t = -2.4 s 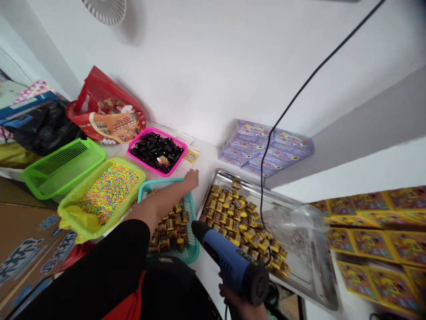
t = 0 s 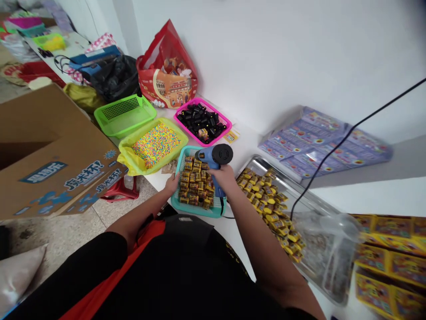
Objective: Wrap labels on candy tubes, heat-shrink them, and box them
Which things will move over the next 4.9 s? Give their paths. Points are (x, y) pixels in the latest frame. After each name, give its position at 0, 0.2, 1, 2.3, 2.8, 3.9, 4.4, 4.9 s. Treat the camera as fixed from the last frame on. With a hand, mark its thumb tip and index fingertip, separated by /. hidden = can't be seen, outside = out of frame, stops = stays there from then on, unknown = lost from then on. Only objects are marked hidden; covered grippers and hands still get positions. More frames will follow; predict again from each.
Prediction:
blue heat gun: (214, 157) (210, 159) (233, 203) (250, 214) (252, 215) (272, 238) (254, 234) (278, 258)
teal plastic basket: (198, 182) (199, 183) (201, 181) (201, 181) (201, 181) (205, 186) stops
left hand: (178, 173)/(179, 176) (178, 173)/(179, 176) (185, 179)/(180, 171) (203, 164)/(198, 155) (199, 212)/(209, 203) (198, 210)/(201, 190) unknown
right hand: (208, 172)/(210, 173) (203, 174)/(206, 174) (230, 221)/(234, 220) (242, 231)/(243, 229) (246, 232)/(249, 235) (261, 256)/(265, 260) (247, 260)/(253, 247) (267, 286)/(271, 272)

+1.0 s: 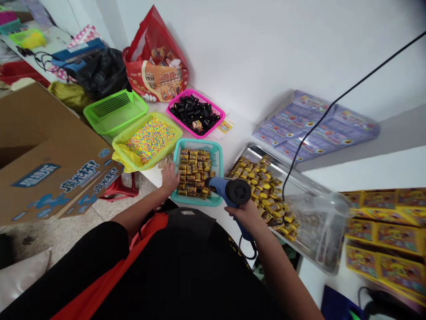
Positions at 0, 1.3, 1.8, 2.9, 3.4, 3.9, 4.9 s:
blue heat gun: (228, 190) (246, 199) (248, 199) (267, 219) (250, 217) (273, 237) (251, 195)
teal plastic basket: (196, 172) (196, 172) (196, 172) (202, 177) stops
left hand: (181, 172)/(176, 164) (199, 156)/(193, 147) (198, 203)/(206, 193) (196, 201)/(198, 182) unknown
right hand: (226, 207)/(230, 206) (239, 215)/(240, 213) (242, 216)/(246, 219) (257, 236)/(261, 239) (245, 241)/(249, 229) (264, 263)/(267, 250) (252, 213)/(255, 214)

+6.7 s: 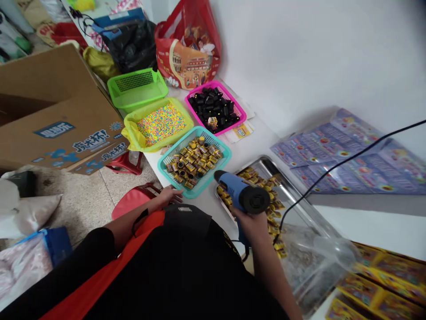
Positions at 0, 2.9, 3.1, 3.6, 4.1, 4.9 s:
blue heat gun: (241, 192) (380, 316) (342, 278) (337, 213) (318, 287) (321, 286)
left hand: (186, 190)/(182, 191) (273, 262)/(254, 247) (256, 240)/(243, 228) (228, 189)/(219, 187) (227, 200)/(230, 185) (262, 190)/(260, 175)
right hand: (232, 206)/(236, 206) (341, 305)/(340, 310) (316, 278)/(314, 280) (305, 218)/(307, 220) (299, 295)/(300, 293) (299, 282)/(307, 283)

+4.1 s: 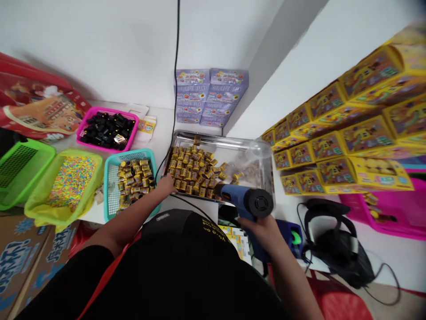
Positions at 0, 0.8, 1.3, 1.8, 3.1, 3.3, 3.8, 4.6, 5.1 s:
blue heat gun: (245, 199) (251, 194) (248, 183) hidden hidden (250, 188) (227, 191) (279, 178) (266, 181)
left hand: (177, 192)/(171, 179) (191, 162)/(183, 152) (193, 160)/(188, 151) (209, 180)/(206, 167) (208, 191)/(218, 192) (197, 187)/(210, 184) (184, 190)/(177, 173) (211, 205)/(213, 206) (178, 202)/(174, 205)
right hand: (239, 217)/(242, 213) (239, 206)/(248, 199) (235, 196)/(242, 192) unknown

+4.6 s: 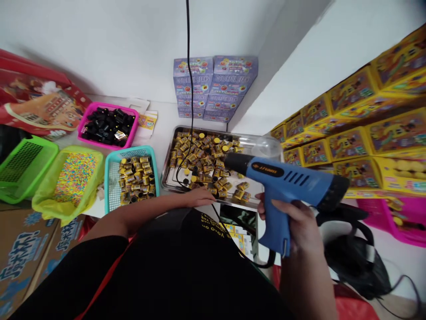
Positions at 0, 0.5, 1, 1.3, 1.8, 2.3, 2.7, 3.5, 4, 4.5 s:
blue heat gun: (286, 182) (271, 184) (220, 203) (214, 202) (236, 186) (242, 172) (209, 188) (195, 178) (204, 154) (231, 163)
left hand: (211, 205)/(214, 207) (177, 201)/(173, 204) (171, 188)/(171, 188) (177, 187)/(176, 189) (180, 162)/(179, 161) (183, 156)/(182, 152) (179, 153)/(180, 154) (168, 153)/(160, 151) (171, 149)/(163, 146) (180, 141)/(181, 135)
right hand: (270, 198)/(265, 194) (255, 197)/(259, 198) (222, 222)/(224, 213) (218, 220)/(218, 211) (227, 200)/(231, 193) (229, 183)/(235, 179) (212, 203)/(213, 194) (197, 193)/(195, 186) (199, 169)/(201, 166) (219, 176)/(225, 173)

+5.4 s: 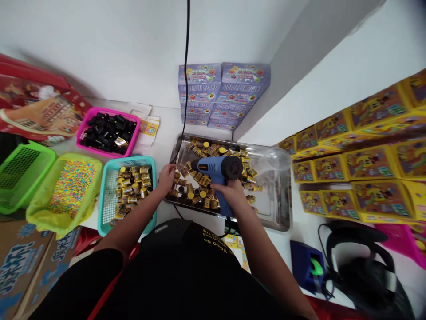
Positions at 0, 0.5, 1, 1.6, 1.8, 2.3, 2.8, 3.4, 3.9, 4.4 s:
blue heat gun: (216, 168) (209, 177) (293, 201) (298, 222) (266, 214) (267, 240) (274, 248) (281, 244) (243, 181) hidden
left hand: (174, 169)/(177, 167) (180, 177)/(183, 173) (223, 157)/(224, 157) (230, 178)/(232, 169) (226, 173)/(222, 170) (264, 166)/(269, 166) (309, 213)/(305, 217) (248, 182)/(247, 180) (186, 191)/(191, 178) (184, 171)/(185, 167)
right hand: (212, 184)/(215, 180) (205, 193)/(207, 187) (273, 211)/(276, 210) (280, 230)/(283, 227) (262, 232)/(263, 224) (259, 249)/(262, 246) (272, 269)/(272, 256) (271, 260)/(274, 248) (229, 195)/(232, 192) unknown

